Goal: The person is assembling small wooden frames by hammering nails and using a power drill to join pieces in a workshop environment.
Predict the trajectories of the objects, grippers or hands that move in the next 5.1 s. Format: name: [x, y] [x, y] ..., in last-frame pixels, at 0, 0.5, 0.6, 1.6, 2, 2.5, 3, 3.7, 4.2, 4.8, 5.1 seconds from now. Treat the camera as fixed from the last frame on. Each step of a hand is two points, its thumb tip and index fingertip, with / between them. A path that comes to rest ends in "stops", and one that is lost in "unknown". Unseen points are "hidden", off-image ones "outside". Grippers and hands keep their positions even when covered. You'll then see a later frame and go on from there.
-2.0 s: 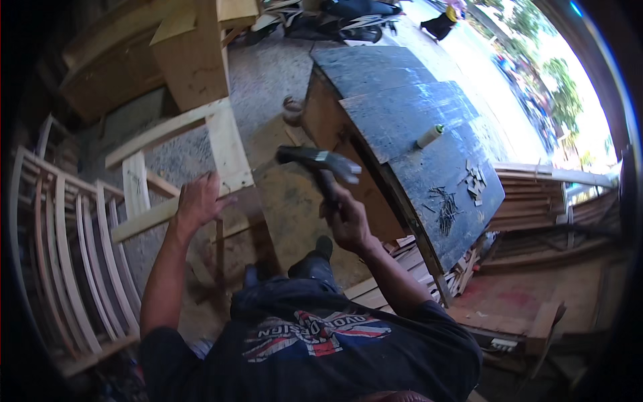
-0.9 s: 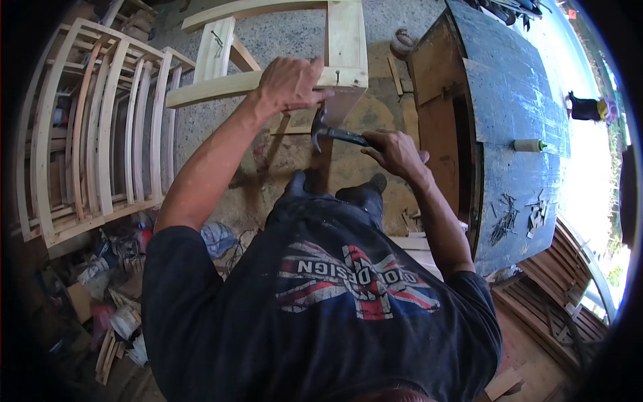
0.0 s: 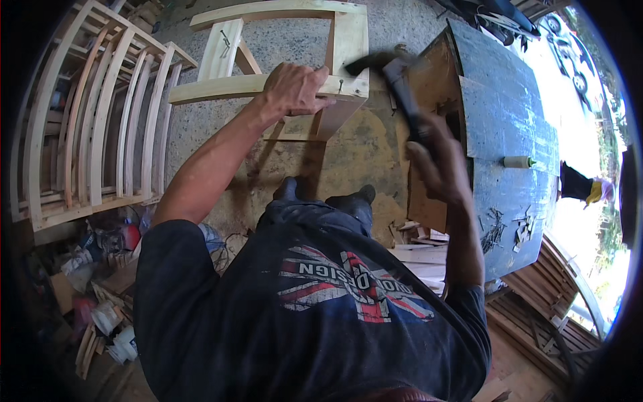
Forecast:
claw hammer: [402, 92] [450, 84] [607, 156] [385, 106] [380, 106] [446, 113] [363, 134] [368, 88] [260, 58] stops
small pale wooden frame: [283, 62] [283, 60] [282, 61] [282, 68] [280, 67] [283, 62] [284, 63] [281, 67] [285, 78] [286, 74] [287, 69]
left hand: [333, 104]/[313, 83] [339, 105]/[315, 86] [339, 106]/[314, 88] [336, 97]/[316, 78] [332, 103]/[315, 85] [336, 103]/[321, 82] [332, 102]/[319, 82] [235, 72]/[188, 65] [235, 77]/[198, 70] [234, 74]/[200, 65] [224, 71]/[217, 70]
right hand: [421, 156]/[421, 135] [438, 126]/[436, 101] [483, 139]/[481, 103] [417, 132]/[417, 116] [411, 140]/[410, 112] [435, 158]/[438, 139] [385, 149]/[387, 137] [377, 94]/[366, 86] [279, 63]/[270, 63] [277, 73]/[267, 63] [281, 63]/[266, 59]

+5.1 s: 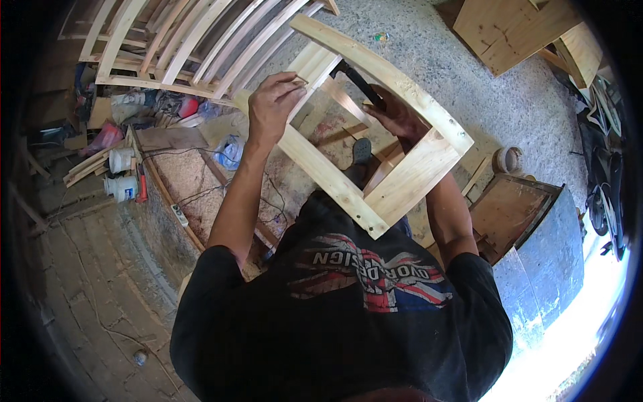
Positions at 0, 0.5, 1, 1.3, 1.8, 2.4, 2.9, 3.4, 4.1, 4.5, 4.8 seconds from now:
claw hammer: [363, 85] [362, 86] [350, 72] [337, 80] [334, 83] [333, 84] [334, 83] [332, 83] [331, 84] [396, 145] [501, 182]
left hand: [301, 92]/[298, 84] [300, 84]/[294, 82] [304, 83]/[293, 80] [306, 92]/[290, 63] [306, 91]/[300, 85] [309, 90]/[301, 81] [313, 105]/[286, 60] [313, 100]/[287, 62] [313, 97]/[288, 59] [315, 90]/[288, 53] [310, 92]/[291, 50]
right hand: [377, 101]/[371, 84] [381, 100]/[370, 80] [334, 97]/[343, 62] [319, 97]/[321, 73] [317, 102]/[315, 79] [316, 105]/[312, 87] [317, 103]/[314, 83] [314, 104]/[313, 84] [317, 105]/[315, 79] [417, 186]/[416, 161] [501, 208]/[504, 183]

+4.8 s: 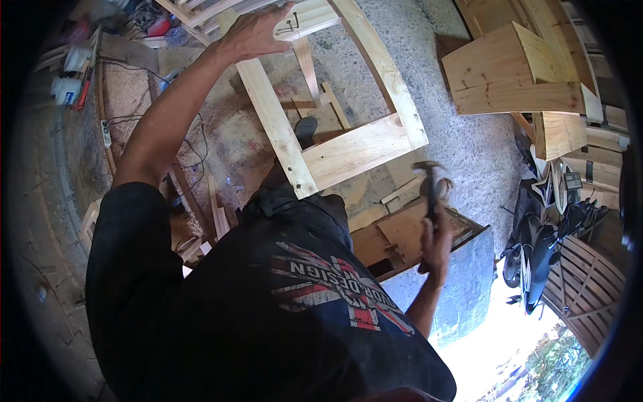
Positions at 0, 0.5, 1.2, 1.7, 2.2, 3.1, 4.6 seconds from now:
claw hammer: [432, 196] [318, 116] [308, 106] [334, 61] [332, 62] [349, 78] [333, 20]
right hand: [426, 219]/[434, 198] [330, 143]/[335, 128] [313, 125]/[315, 110] [341, 76]/[322, 74] [338, 78]/[321, 76] [349, 110]/[350, 98] [354, 54]/[356, 15]

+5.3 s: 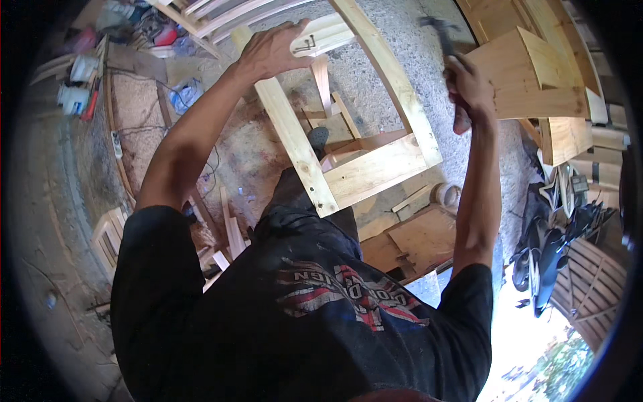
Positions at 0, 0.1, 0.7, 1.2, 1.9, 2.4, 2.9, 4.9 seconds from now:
claw hammer: [447, 48] [418, 53] [360, 65] [475, 34] [548, 64] [356, 52] [348, 39] hidden
left hand: [307, 60]/[305, 18] [306, 59]/[305, 18] [305, 62]/[305, 19] [308, 60]/[306, 19] [312, 59]/[307, 20] [310, 61]/[307, 22] [314, 58]/[312, 19] [312, 64]/[290, 35]
right hand: [448, 57]/[441, 64] [423, 61]/[417, 67] [377, 90]/[373, 75] [464, 66]/[476, 36] [398, 68]/[407, 28] [379, 77]/[378, 41] [377, 73]/[373, 36] [527, 87]/[507, 41]

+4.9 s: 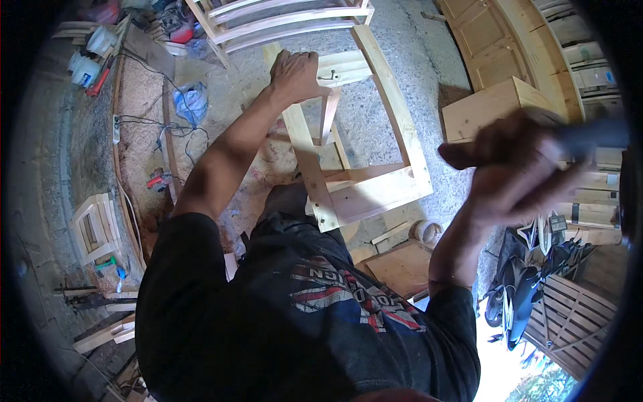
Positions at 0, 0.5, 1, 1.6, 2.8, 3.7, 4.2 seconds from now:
claw hammer: [573, 139] [565, 145] [367, 93] [489, 66] [354, 336] [270, 347] [284, 367]
small pale wooden frame: [350, 135] [352, 136] [348, 134] [348, 135] [352, 156] stops
left hand: [327, 92]/[312, 61] [329, 94]/[313, 68] [330, 89]/[313, 63] [329, 92]/[314, 69] [318, 46]/[317, 17] [461, 119]/[460, 107] [414, 88]/[412, 79]
right hand: [510, 133]/[501, 100] [463, 108]/[460, 90] [425, 119]/[429, 103] [392, 118]/[393, 87] [348, 332]/[348, 336] [281, 340]/[276, 334] [292, 358]/[285, 356]

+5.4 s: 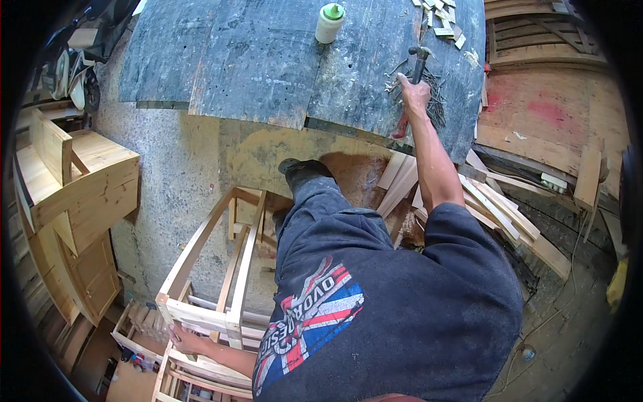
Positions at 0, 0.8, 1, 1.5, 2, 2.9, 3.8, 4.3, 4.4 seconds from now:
claw hammer: [418, 72] [413, 76] [344, 129] [246, 295] [248, 324] [252, 350] [241, 332] [243, 317] [236, 341]
small pale wooden frame: [213, 279] [216, 285] [212, 313] [217, 336] stops
left hand: [168, 325]/[170, 324] [169, 299]/[164, 295] [244, 269]/[229, 260] [251, 321]/[250, 316] [234, 320]/[232, 323] [228, 317]/[227, 319] stops
right hand: [396, 77]/[406, 86] [391, 86]/[391, 92] [328, 161]/[331, 163] [270, 308]/[262, 292] [279, 328]/[260, 318] [281, 349]/[257, 342] [266, 334]/[242, 328] [275, 318]/[254, 314] [277, 336]/[256, 330]

